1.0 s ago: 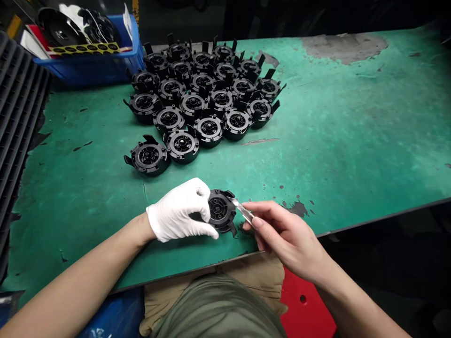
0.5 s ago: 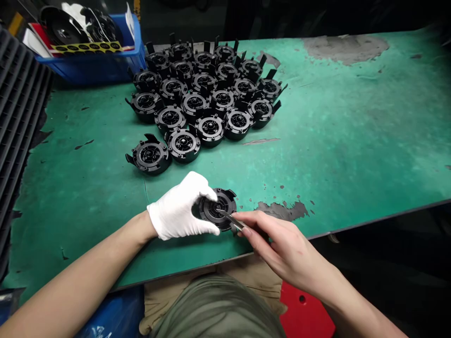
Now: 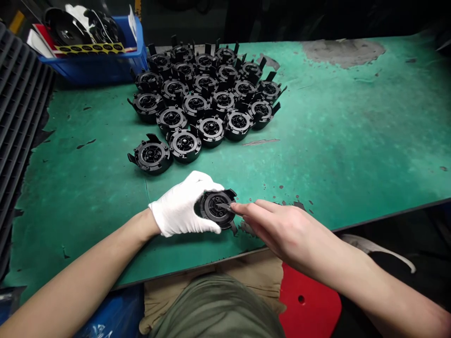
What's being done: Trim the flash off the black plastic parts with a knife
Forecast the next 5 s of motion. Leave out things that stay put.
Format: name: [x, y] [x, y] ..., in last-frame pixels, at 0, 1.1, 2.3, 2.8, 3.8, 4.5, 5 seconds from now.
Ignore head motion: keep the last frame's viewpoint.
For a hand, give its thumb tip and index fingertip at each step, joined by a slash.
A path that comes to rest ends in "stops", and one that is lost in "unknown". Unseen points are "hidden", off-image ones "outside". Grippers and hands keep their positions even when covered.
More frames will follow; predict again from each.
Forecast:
right hand: [251, 220]/[233, 208] [263, 212]/[236, 205] [262, 208]/[239, 202] [265, 207]/[236, 199] [259, 208]/[237, 199] [260, 206]/[235, 198] [258, 208]/[237, 201]

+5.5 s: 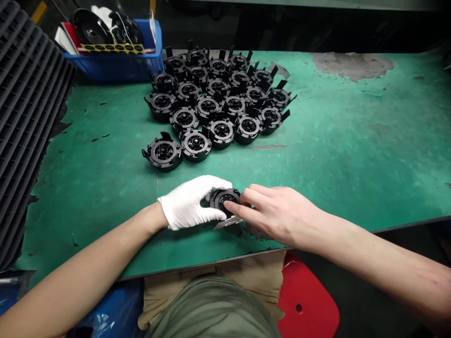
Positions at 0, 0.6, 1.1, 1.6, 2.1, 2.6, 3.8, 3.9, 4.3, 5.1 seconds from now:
round black plastic part: [226, 203] [229, 210] [230, 209] [230, 208] [221, 208] [224, 201] [217, 214] stops
small metal trimming knife: [230, 221] [245, 208] [247, 204] [244, 209] [263, 203] [268, 202] [242, 207] [242, 208] [241, 204] [241, 202]
left hand: [227, 215]/[230, 186] [227, 214]/[236, 200] [226, 214]/[235, 201] [226, 214]/[234, 204] [224, 217]/[226, 180] [226, 210]/[224, 171] [225, 253]/[239, 193] [227, 251]/[238, 194] [226, 251]/[239, 198] [228, 251]/[233, 204]
right hand: [247, 210]/[230, 203] [269, 209]/[252, 200] [276, 204]/[254, 199] [269, 206]/[253, 204] [269, 212]/[259, 199] [270, 212]/[263, 198] [258, 211]/[245, 201] [262, 213]/[245, 203] [260, 203]/[240, 199] [259, 197]/[241, 192]

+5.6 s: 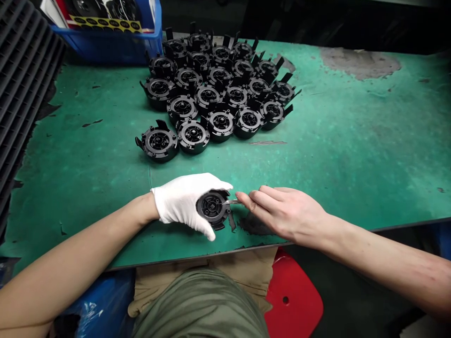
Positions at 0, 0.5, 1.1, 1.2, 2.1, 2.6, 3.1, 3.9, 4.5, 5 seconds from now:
round black plastic part: [213, 207] [212, 206] [217, 206] [218, 206] [219, 207] [218, 207] [223, 207] stops
small metal trimming knife: [237, 201] [236, 205] [257, 203] [254, 207] [237, 219] [238, 216] [241, 204] [251, 212] [250, 211] [248, 212]
left hand: [218, 242]/[232, 190] [217, 241]/[231, 188] [223, 239]/[227, 191] [226, 237]/[228, 189] [221, 238]/[232, 187] [223, 236]/[232, 188] [223, 237]/[232, 189] [217, 229]/[235, 189] stops
right hand: [260, 201]/[241, 195] [259, 205]/[239, 199] [260, 206]/[248, 196] [260, 211]/[248, 200] [252, 227]/[241, 213] [255, 222]/[242, 212] [259, 214]/[246, 201] [255, 220]/[246, 207] [254, 220]/[251, 204] [258, 221]/[250, 208]

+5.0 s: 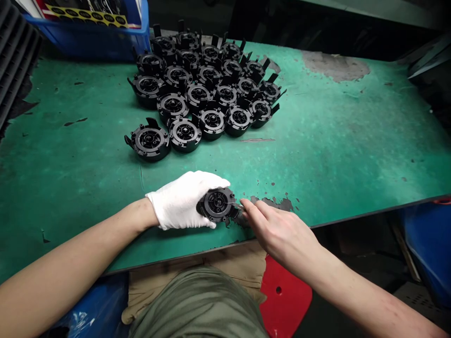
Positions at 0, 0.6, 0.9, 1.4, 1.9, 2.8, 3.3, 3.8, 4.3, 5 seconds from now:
small metal trimming knife: [241, 207] [239, 202] [243, 207] [234, 205] [233, 204] [233, 202] [234, 200] [247, 205] [257, 202] [239, 217]
left hand: [215, 223]/[229, 187] [213, 218]/[227, 194] [226, 231]/[219, 187] [223, 229]/[224, 178] [222, 225]/[225, 178] [221, 225]/[225, 180] [217, 216]/[225, 180] [215, 207]/[226, 178] [218, 231]/[225, 177] [225, 232]/[216, 194]
right hand: [251, 215]/[243, 203] [248, 206]/[240, 200] [251, 216]/[240, 197] [243, 216]/[236, 196] [241, 215]/[236, 196] [254, 215]/[240, 198] [255, 211]/[239, 198] [257, 213]/[244, 197] [259, 211]/[253, 196] [245, 229]/[241, 206]

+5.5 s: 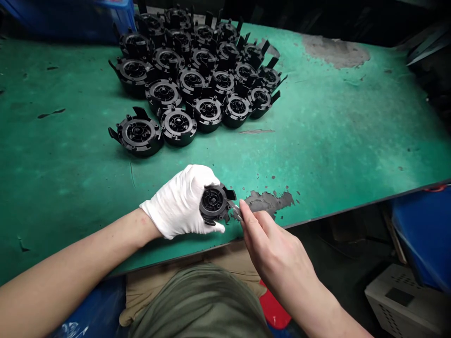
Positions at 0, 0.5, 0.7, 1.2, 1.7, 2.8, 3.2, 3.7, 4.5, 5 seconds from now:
small metal trimming knife: [238, 212] [238, 210] [237, 208] [234, 204] [237, 205] [234, 205] [233, 205] [232, 204] [243, 216] [251, 217]
left hand: [228, 229]/[216, 196] [227, 228]/[220, 195] [226, 229]/[220, 193] [225, 228]/[220, 191] [225, 229]/[221, 192] [222, 229]/[223, 184] [223, 225]/[223, 189] [224, 226]/[222, 186] [220, 224]/[223, 178] [222, 225]/[222, 184]
right hand: [259, 231]/[243, 203] [264, 229]/[242, 202] [265, 228]/[241, 202] [272, 221]/[242, 200] [261, 214]/[243, 200] [258, 214]/[240, 200] [256, 217]/[239, 199] [248, 216]/[238, 199] [242, 216]/[237, 212] [246, 220]/[239, 213]

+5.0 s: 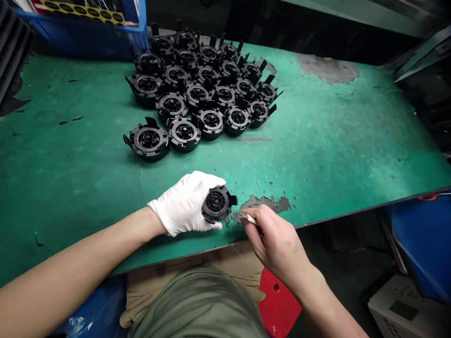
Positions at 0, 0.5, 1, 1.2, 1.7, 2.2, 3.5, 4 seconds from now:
small metal trimming knife: [249, 219] [238, 214] [249, 217] [243, 215] [240, 207] [237, 203] [236, 206] [237, 207]
left hand: [222, 227]/[223, 188] [224, 223]/[222, 199] [222, 236]/[212, 195] [224, 227]/[220, 196] [223, 234]/[227, 181] [219, 232]/[230, 178] [219, 225]/[231, 184] [218, 226]/[231, 184]
right hand: [245, 222]/[238, 215] [243, 221]/[233, 208] [248, 224]/[240, 206] [245, 225]/[239, 203] [252, 218]/[239, 201] [245, 207]/[246, 204] [247, 208]/[245, 207] [249, 211]/[247, 211]

